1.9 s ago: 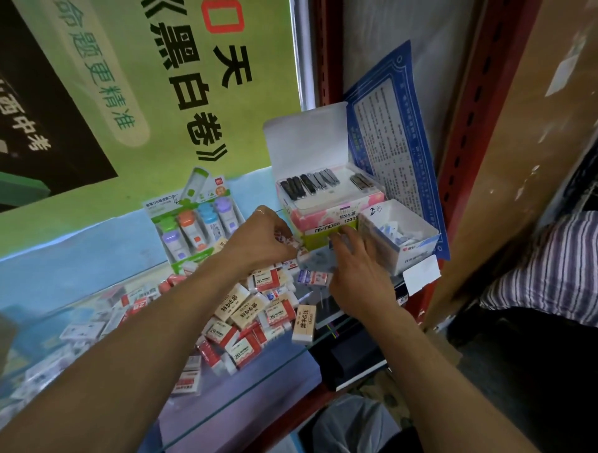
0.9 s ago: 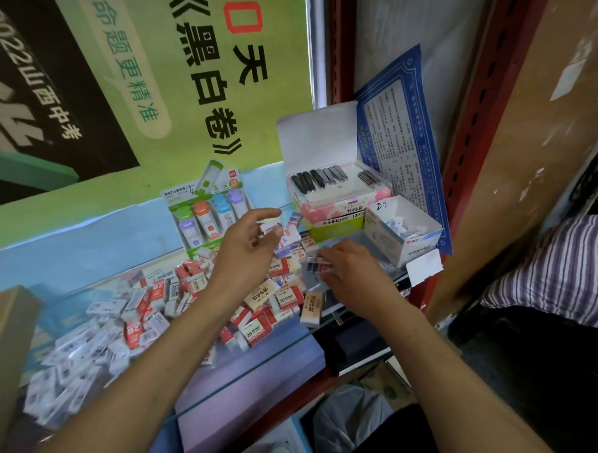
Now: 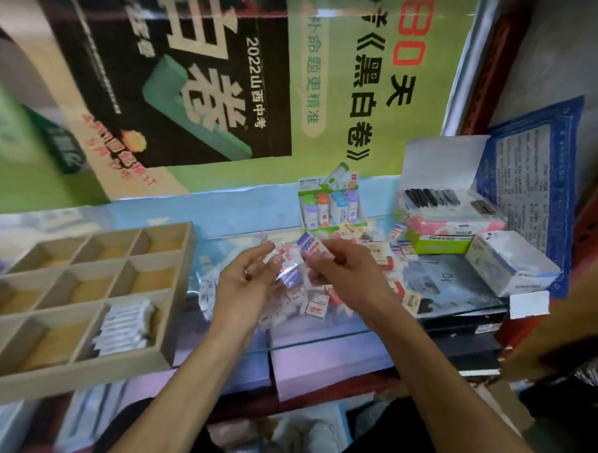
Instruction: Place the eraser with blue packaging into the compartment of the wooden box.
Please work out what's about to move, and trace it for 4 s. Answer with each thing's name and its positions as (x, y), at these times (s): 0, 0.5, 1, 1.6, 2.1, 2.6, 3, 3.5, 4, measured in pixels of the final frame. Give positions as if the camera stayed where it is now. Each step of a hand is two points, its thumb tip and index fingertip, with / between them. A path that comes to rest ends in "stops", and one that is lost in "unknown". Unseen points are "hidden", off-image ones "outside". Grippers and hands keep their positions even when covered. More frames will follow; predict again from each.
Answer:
blue-and-white erasers: (285, 269) (235, 287) (228, 296) (218, 300) (136, 306) (45, 343) (60, 337) (60, 330) (16, 327)
blue-and-white erasers: (314, 248) (268, 265) hidden hidden (204, 278) (109, 291) (103, 288) (120, 289) (103, 298)
left hand: (280, 260)/(279, 248) (240, 280)/(233, 267) (229, 288)/(221, 276) (211, 291)/(210, 278) (113, 295)/(121, 284) (56, 345)/(68, 328) (53, 346)/(83, 309) (51, 333)/(64, 317) (53, 317)/(53, 299)
right hand: (316, 256)/(308, 261) (273, 275)/(278, 282) (279, 309)/(272, 295) (294, 304)/(277, 293) (210, 278)/(209, 290) (109, 287)/(103, 292) (100, 284)/(95, 284) (116, 285)/(112, 285) (98, 295)/(90, 294)

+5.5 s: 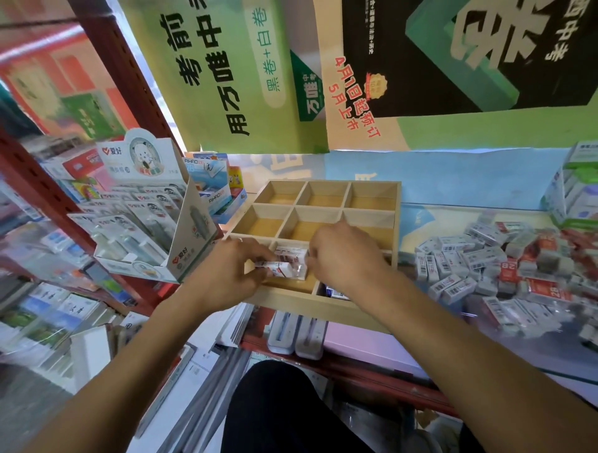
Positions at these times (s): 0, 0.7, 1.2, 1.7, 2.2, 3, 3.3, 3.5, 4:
blue-and-white erasers: (278, 269) (292, 273) (297, 268) (295, 266) (297, 261) (281, 261) stops
left hand: (270, 269)/(279, 259) (276, 273)/(283, 268) (291, 273)/(287, 262) (292, 270)/(292, 254) (290, 270)/(297, 264) (501, 276)/(536, 275) outside outside outside
right hand: (312, 252)/(317, 254) (301, 258)/(301, 251) (303, 262)/(305, 248) (304, 264)/(309, 257) (347, 266)/(348, 263) outside outside outside outside

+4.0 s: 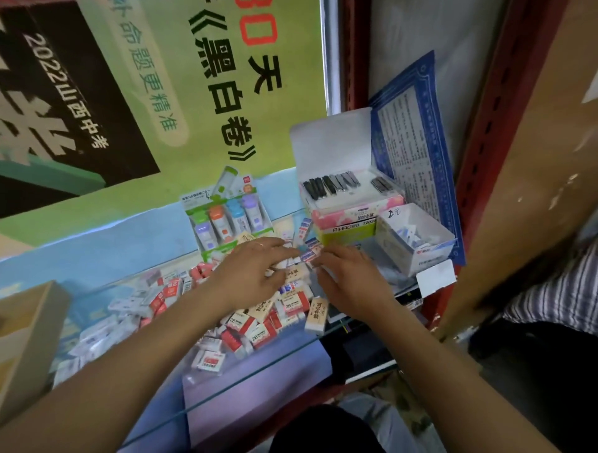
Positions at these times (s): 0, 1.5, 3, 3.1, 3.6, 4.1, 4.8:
stack of blue-and-white erasers: (304, 230) (297, 226) (177, 301) (201, 298) (226, 307) (196, 323) (84, 386)
blue-sleeved eraser: hidden hidden hidden hidden (322, 267) (321, 280) (86, 368)
left hand: (284, 271)/(296, 249) (297, 227)/(295, 206) (184, 312)/(169, 293) (206, 312)/(194, 291) (232, 318)/(220, 296) (198, 331)/(190, 311) (101, 383)/(89, 358)
right hand: (319, 269)/(315, 270) (322, 273)/(329, 257) (246, 278)/(250, 253) (284, 262)/(284, 253) (330, 278)/(334, 259) (327, 286)/(325, 266) (153, 343)/(127, 332)

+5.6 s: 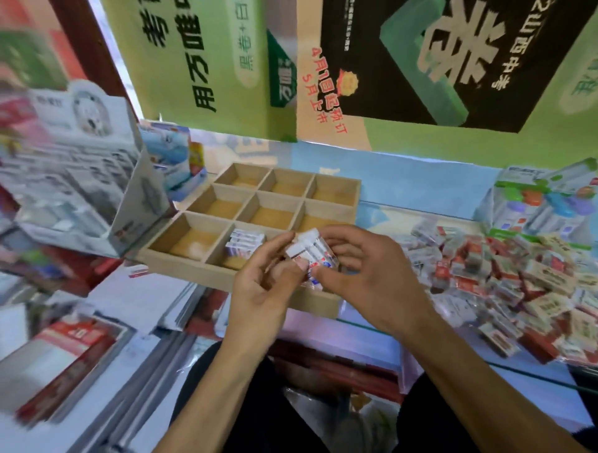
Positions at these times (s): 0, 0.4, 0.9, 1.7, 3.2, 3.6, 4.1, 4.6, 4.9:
stack of blue-and-white erasers: (311, 255) (260, 247) (246, 252) (238, 257) stops
blue-sleeved eraser: (312, 243) (254, 235) (248, 244) (243, 248) hidden hidden hidden hidden hidden
blue-and-white erasers: hidden hidden hidden hidden outside outside outside outside (571, 257)
left hand: (302, 261)/(298, 235) (264, 254)/(259, 233) (239, 264)/(253, 245) (349, 252)/(363, 246) outside outside outside outside (571, 272)/(592, 247)
right hand: (315, 271)/(311, 234) (272, 264)/(270, 232) (280, 237)/(275, 231) (368, 257)/(364, 245) outside outside outside outside outside

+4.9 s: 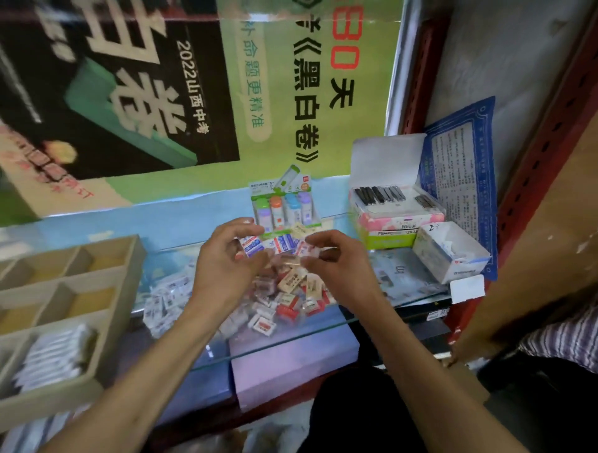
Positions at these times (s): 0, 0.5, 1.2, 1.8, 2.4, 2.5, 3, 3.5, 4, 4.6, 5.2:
blue-and-white erasers: (264, 245) (142, 293) (110, 321) (117, 325) (102, 313) (98, 312) (87, 331) outside outside outside outside
blue-sleeved eraser: (307, 249) (174, 294) (147, 297) (147, 302) (138, 292) (132, 290) (99, 308) outside outside outside outside
left hand: (269, 255)/(264, 235) (159, 298)/(135, 277) (121, 312)/(117, 300) (134, 329)/(126, 293) (109, 315)/(104, 295) (103, 315)/(99, 297) (92, 332)/(86, 303) outside outside outside outside
right hand: (302, 259)/(306, 243) (171, 294)/(172, 283) (151, 285)/(148, 277) (137, 304)/(150, 291) (144, 294)/(135, 282) (134, 301)/(129, 281) (114, 312)/(101, 299) outside outside outside outside

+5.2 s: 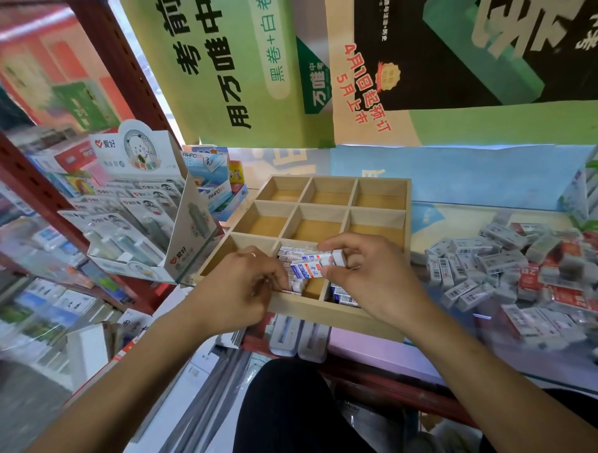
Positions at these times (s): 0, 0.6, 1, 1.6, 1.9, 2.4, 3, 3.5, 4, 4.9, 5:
blue-and-white erasers: (267, 269) (267, 261) (264, 261) (264, 263) (264, 264) (307, 272) hidden hidden hidden hidden hidden
blue-sleeved eraser: (316, 264) (315, 267) (301, 280) (286, 287) (283, 286) hidden hidden hidden hidden hidden hidden
left hand: (265, 284)/(288, 290) (254, 261)/(256, 258) (251, 264)/(251, 261) (252, 264)/(252, 262) (252, 266)/(252, 263) (302, 269)/(298, 270) (294, 272)/(324, 267) (321, 267)/(330, 261) (347, 251)/(357, 248) outside outside
right hand: (322, 267)/(315, 249) (315, 265)/(309, 253) (302, 275)/(294, 262) (293, 277)/(287, 272) (304, 284)/(288, 285) (359, 255)/(343, 252) (370, 262)/(357, 264) (378, 266)/(365, 269) (406, 267)/(395, 264) outside outside

